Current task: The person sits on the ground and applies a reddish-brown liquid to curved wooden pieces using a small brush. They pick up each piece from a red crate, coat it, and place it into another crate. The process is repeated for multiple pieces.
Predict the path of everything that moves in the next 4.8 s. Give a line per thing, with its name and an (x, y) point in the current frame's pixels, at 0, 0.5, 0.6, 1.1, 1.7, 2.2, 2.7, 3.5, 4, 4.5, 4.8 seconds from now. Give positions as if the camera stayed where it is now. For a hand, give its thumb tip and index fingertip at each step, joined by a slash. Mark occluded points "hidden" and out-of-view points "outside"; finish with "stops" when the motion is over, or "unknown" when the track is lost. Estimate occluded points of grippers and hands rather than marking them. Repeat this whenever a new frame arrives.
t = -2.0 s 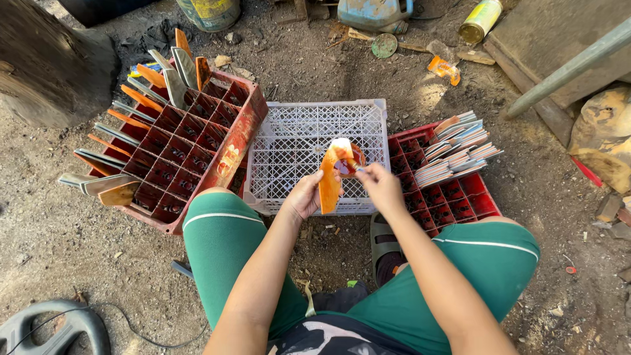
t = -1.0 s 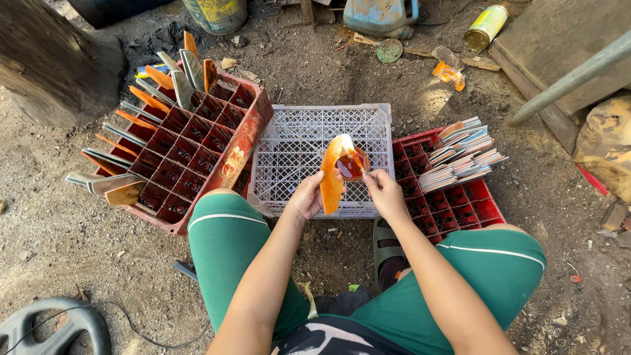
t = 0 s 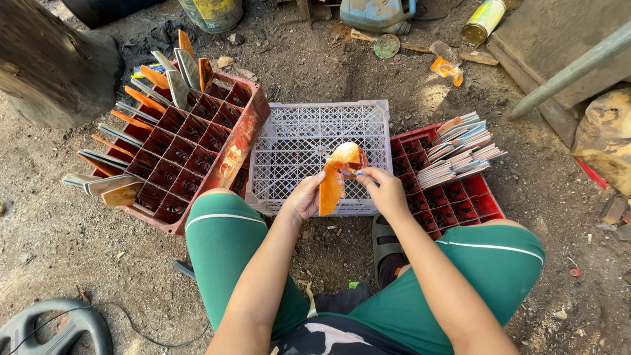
orange-coated curved piece: (331, 176) (327, 173) (327, 173) (326, 172) (329, 176) (332, 176) (316, 158) (169, 90) (173, 96) (202, 82) (200, 84)
blue and white toothbrush: (359, 173) (375, 163) (377, 153) (362, 169) (369, 165) (370, 164) (375, 153) (360, 140) (351, 144) stops
left hand: (323, 170)/(339, 176) (318, 170)/(335, 173) (318, 169)/(334, 171) (316, 167)/(332, 170) (320, 168)/(338, 174) (322, 171)/(338, 177) (310, 161)/(327, 154) (139, 110)/(125, 86) (155, 76)/(156, 65) (188, 88)/(188, 76) (192, 94)/(193, 86)
right hand: (365, 173)/(367, 168) (377, 171)/(379, 172) (377, 166)/(377, 165) (366, 170)/(368, 166) (377, 169)/(380, 164) (374, 166)/(377, 163) (376, 165)/(383, 164) (376, 152)/(383, 147) (367, 155)/(375, 150) stops

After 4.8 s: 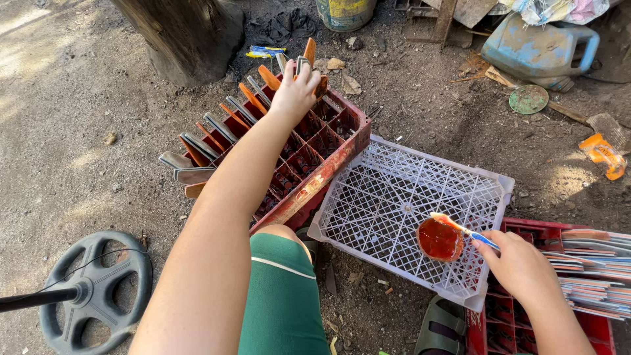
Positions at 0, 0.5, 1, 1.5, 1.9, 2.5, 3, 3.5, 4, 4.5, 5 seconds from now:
orange-coated curved piece: (312, 93) (308, 98) (304, 104) stops
blue and white toothbrush: (466, 232) (470, 232) (476, 236) (458, 244) (475, 260) stops
thick stack of gray curved pieces: (594, 298) (594, 298) (594, 298) (594, 298) (594, 298) (594, 298) (594, 298) (594, 298) (594, 298) (607, 294) (597, 293)
left hand: (301, 103)/(304, 94) (297, 100)/(307, 87) (308, 93)/(311, 46) (453, 244)/(454, 207) (433, 248)/(433, 216) (428, 241)/(426, 211) (426, 243)/(424, 212) (503, 306)/(534, 287) (551, 320)/(551, 266) (477, 327)/(488, 306) (474, 332)/(490, 310)
right hand: (476, 243)/(486, 238) (479, 244)/(489, 237) (490, 250)/(495, 245) (473, 255)/(470, 254) (561, 257)/(570, 252) (538, 283)/(536, 269) (563, 292)/(549, 278) (579, 288)/(566, 274) (582, 299)/(565, 276) (542, 279)/(540, 267) (578, 295)/(567, 272)

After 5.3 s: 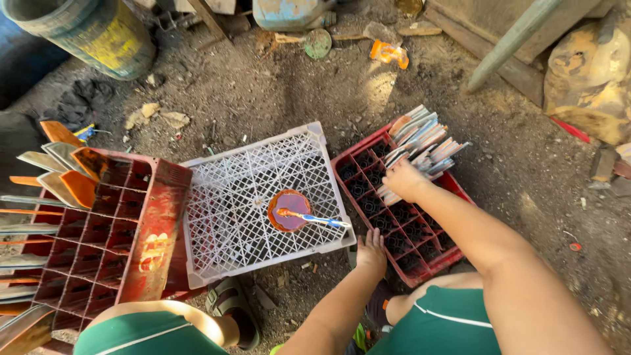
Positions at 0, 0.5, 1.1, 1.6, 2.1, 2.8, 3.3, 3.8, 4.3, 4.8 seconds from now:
thick stack of gray curved pieces: (414, 177) (405, 180) (401, 170) (272, 162) (257, 141) (278, 135) (282, 136) (276, 149) (273, 142) (273, 142)
left hand: (380, 261)/(381, 234) (383, 261)/(382, 236) (393, 218)/(387, 169) (301, 164)/(307, 144) (276, 131)/(290, 134) (290, 134)/(298, 141) (297, 146)/(306, 143) (283, 163)/(268, 147) (288, 147)/(281, 123) (333, 155)/(328, 126)
right hand: (405, 187)/(394, 179) (418, 180)/(398, 167) (421, 180)/(412, 147) (323, 152)/(287, 121) (280, 163)/(294, 145) (297, 161)/(299, 131) (306, 169)/(305, 140) (295, 186)/(300, 153) (421, 155)/(414, 134) (405, 154)/(395, 153)

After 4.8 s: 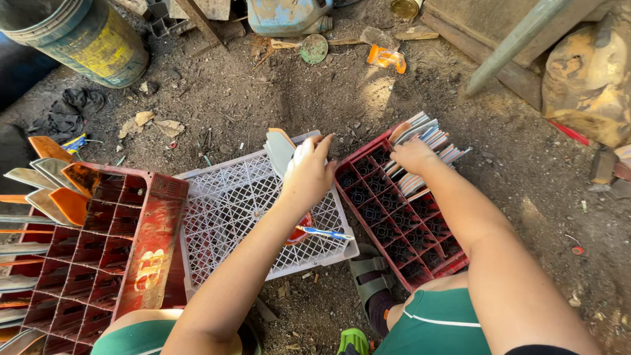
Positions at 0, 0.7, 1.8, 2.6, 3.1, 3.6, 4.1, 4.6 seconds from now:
thin stack of gray curved pieces: hidden (422, 163) (422, 163) (409, 164) (404, 155) (245, 210) (195, 189) (223, 172)
left hand: (335, 164)/(329, 135) (326, 173)/(323, 149) (325, 182)/(322, 161) (345, 183)/(345, 162) (347, 184)/(348, 161) (311, 169)/(312, 165) (210, 162)/(240, 158) (229, 156)/(252, 155)
right hand: (405, 159)/(395, 158) (422, 155)/(414, 154) (409, 159)/(412, 153) (413, 156)/(406, 155) (418, 154)/(406, 147) (302, 166)/(287, 154) (229, 209)/(236, 175) (244, 187)/(247, 169)

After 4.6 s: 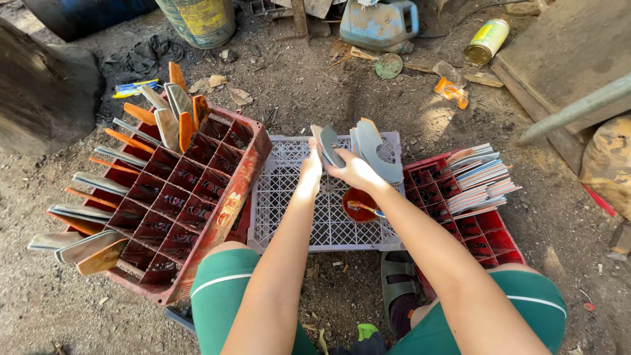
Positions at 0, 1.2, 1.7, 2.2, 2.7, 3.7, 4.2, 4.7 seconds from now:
thin stack of gray curved pieces: (327, 147) (320, 153) (325, 155) (323, 156) (322, 144) (328, 165) stops
pale gray curved piece: hidden hidden hidden hidden (324, 162) (311, 204) (296, 213) (357, 186)
tan curved piece: hidden hidden hidden hidden hidden (294, 232) (310, 245) (339, 268)
left hand: (310, 137)/(323, 144) (319, 167)/(314, 161) (333, 178)/(330, 170) (328, 179)/(327, 172) (322, 170)/(321, 165) (304, 213)/(309, 214) (279, 210)/(273, 202) (344, 204)/(341, 186)
right hand: (327, 168)/(330, 153) (336, 176)/(342, 158) (338, 173)/(343, 159) (344, 185)/(346, 168) (331, 165)/(338, 155) (321, 233)/(325, 217) (313, 253)/(314, 222) (389, 181)/(361, 179)

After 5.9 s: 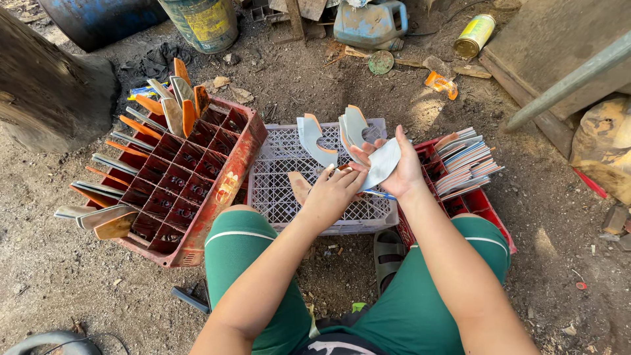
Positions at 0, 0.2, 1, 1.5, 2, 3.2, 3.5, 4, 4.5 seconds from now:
blue and white toothbrush: (374, 192) (374, 192) (374, 192) (374, 192) (366, 189) (379, 174) (378, 188) (379, 177) (393, 178)
pale gray curved piece: (378, 168) (378, 169) (380, 175) (375, 176) (332, 164) (325, 166) (325, 162) (324, 164) (324, 168)
left hand: (356, 198)/(363, 170) (354, 199)/(362, 173) (354, 202)/(353, 170) (357, 202)/(352, 182) (319, 196)/(317, 174) (308, 193)/(311, 181) stops
right hand: (402, 127)/(381, 144) (400, 127)/(378, 143) (412, 123)/(402, 148) (406, 128)/(391, 146) (374, 198)/(381, 185) (385, 183)/(387, 175) (388, 195)/(385, 185) (391, 191)/(387, 182) (406, 192)/(403, 183)

